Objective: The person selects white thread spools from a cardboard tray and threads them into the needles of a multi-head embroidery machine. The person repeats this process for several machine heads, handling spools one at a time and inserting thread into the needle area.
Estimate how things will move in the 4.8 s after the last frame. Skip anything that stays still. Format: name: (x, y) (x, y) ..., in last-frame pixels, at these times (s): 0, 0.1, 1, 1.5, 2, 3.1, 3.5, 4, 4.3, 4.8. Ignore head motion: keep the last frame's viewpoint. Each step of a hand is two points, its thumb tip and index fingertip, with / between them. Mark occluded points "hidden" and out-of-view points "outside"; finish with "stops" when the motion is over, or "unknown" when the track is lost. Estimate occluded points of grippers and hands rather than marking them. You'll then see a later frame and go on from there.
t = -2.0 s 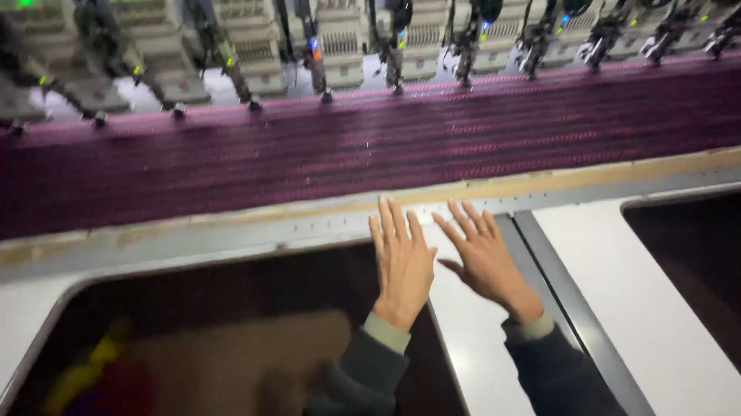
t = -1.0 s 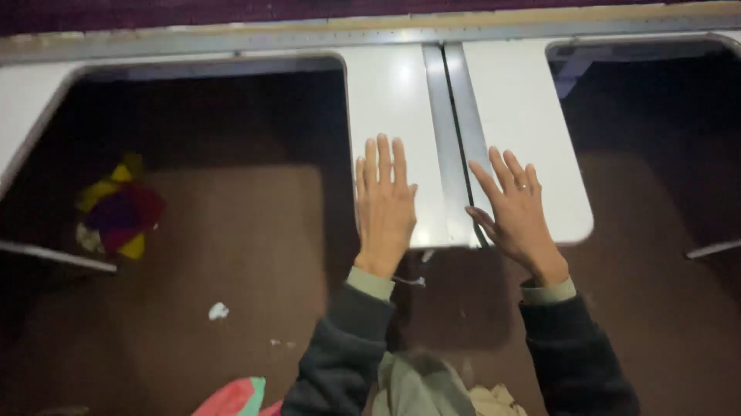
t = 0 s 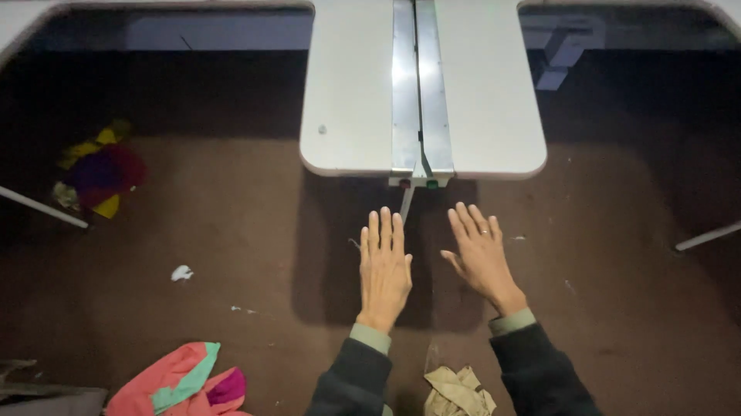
left hand: (408, 257)/(398, 217) (408, 258)/(398, 220) (428, 243)/(420, 199) (515, 145)/(503, 85) (729, 69)/outside outside outside outside outside outside
right hand: (444, 256)/(450, 212) (435, 255)/(439, 216) (431, 246)/(430, 210) (544, 148)/(566, 96) outside outside outside outside outside outside

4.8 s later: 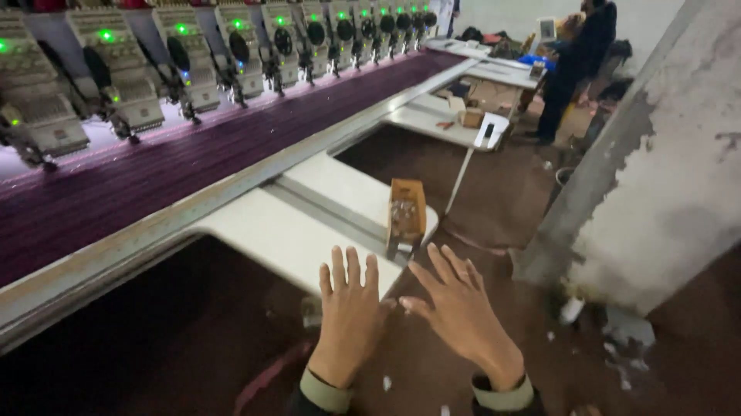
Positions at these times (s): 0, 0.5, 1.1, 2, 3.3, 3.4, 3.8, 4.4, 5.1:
left hand: (393, 306)/(371, 260) (425, 226)/(404, 192) (438, 183)/(414, 166) (412, 193)/(391, 180) (413, 220)/(389, 202) (413, 230)/(389, 217) (409, 241)/(390, 242) (403, 245)/(393, 241) (411, 250)/(405, 244)
right hand: (407, 306)/(413, 268) (449, 209)/(445, 188) (448, 166)/(440, 154) (418, 160)/(403, 147) (395, 191)/(377, 178) (397, 194)/(379, 181) (402, 206)/(389, 204) (399, 231)/(387, 229) (391, 228)/(377, 229)

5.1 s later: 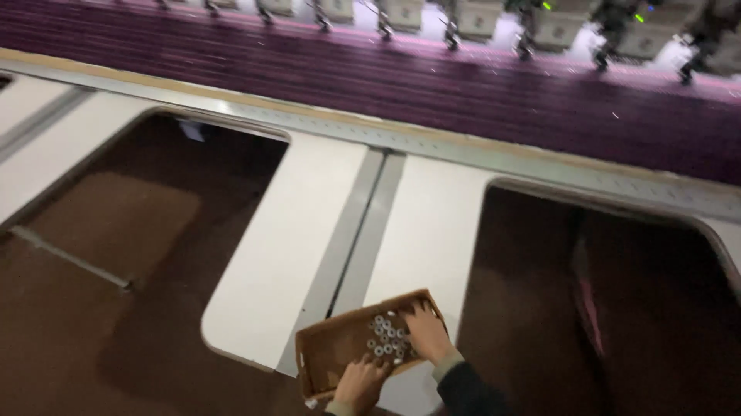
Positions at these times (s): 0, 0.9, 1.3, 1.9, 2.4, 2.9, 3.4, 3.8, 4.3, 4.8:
left hand: (378, 376)/(390, 363) (353, 355)/(360, 327) (366, 338)/(375, 318) (373, 334)/(376, 322) (370, 339)/(379, 322) (369, 336)/(380, 317) (371, 332)/(380, 313) (368, 330)/(376, 318) (359, 347)/(371, 317) (370, 337)/(378, 324)
right hand: (411, 329)/(397, 308) (408, 323)/(391, 307) (400, 330)/(384, 313) (422, 328)/(412, 321) (420, 349)/(412, 325) (416, 338)/(405, 322) (415, 338)/(405, 326) (421, 325)/(403, 314) (425, 344)/(420, 332) (423, 349)/(417, 336)

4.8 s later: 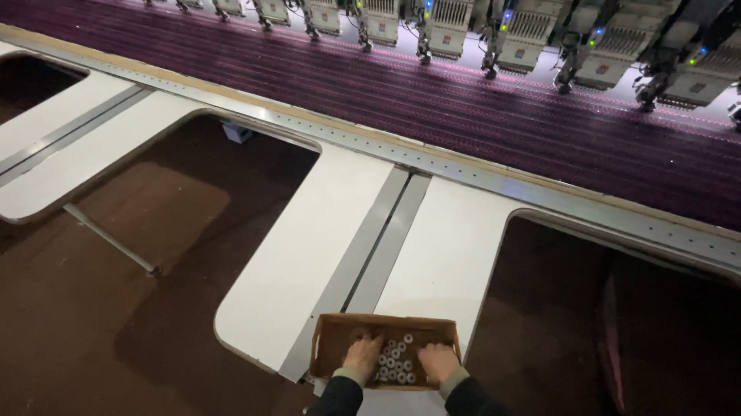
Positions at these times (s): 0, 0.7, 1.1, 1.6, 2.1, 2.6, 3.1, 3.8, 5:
brown cardboard tray of white spools: (384, 351) (384, 351) (384, 351) (384, 351) (384, 351) (384, 343) (370, 342) (364, 338) hidden
left hand: (373, 353)/(383, 340) (377, 352)/(389, 331) (376, 358)/(396, 338) (378, 352)/(388, 344) (374, 351)/(385, 348) (337, 326)/(347, 306) (352, 338)/(361, 324) (421, 327)/(416, 333) (379, 185)/(374, 177)
right hand: (425, 373)/(422, 359) (414, 363)/(400, 335) (414, 361)/(399, 339) (425, 354)/(409, 331) (416, 367)/(409, 355) (409, 370)/(408, 333) (414, 346)/(415, 334) (441, 350)/(437, 327) (474, 253)/(468, 238)

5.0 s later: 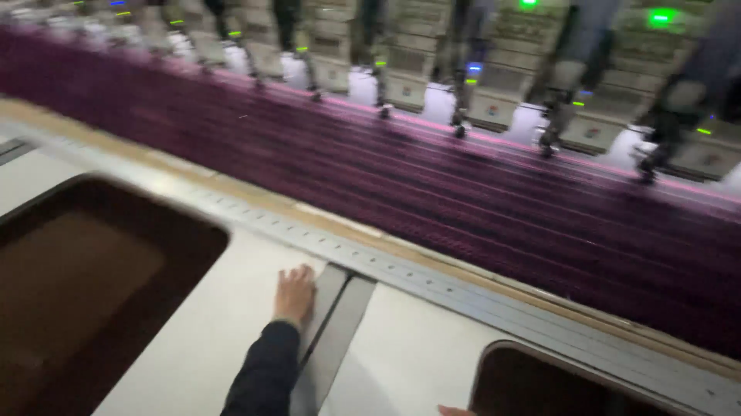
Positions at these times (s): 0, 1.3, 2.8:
left hand: (314, 286)/(310, 273) (566, 319)/(577, 297) outside
right hand: (433, 415)/(426, 384) outside outside

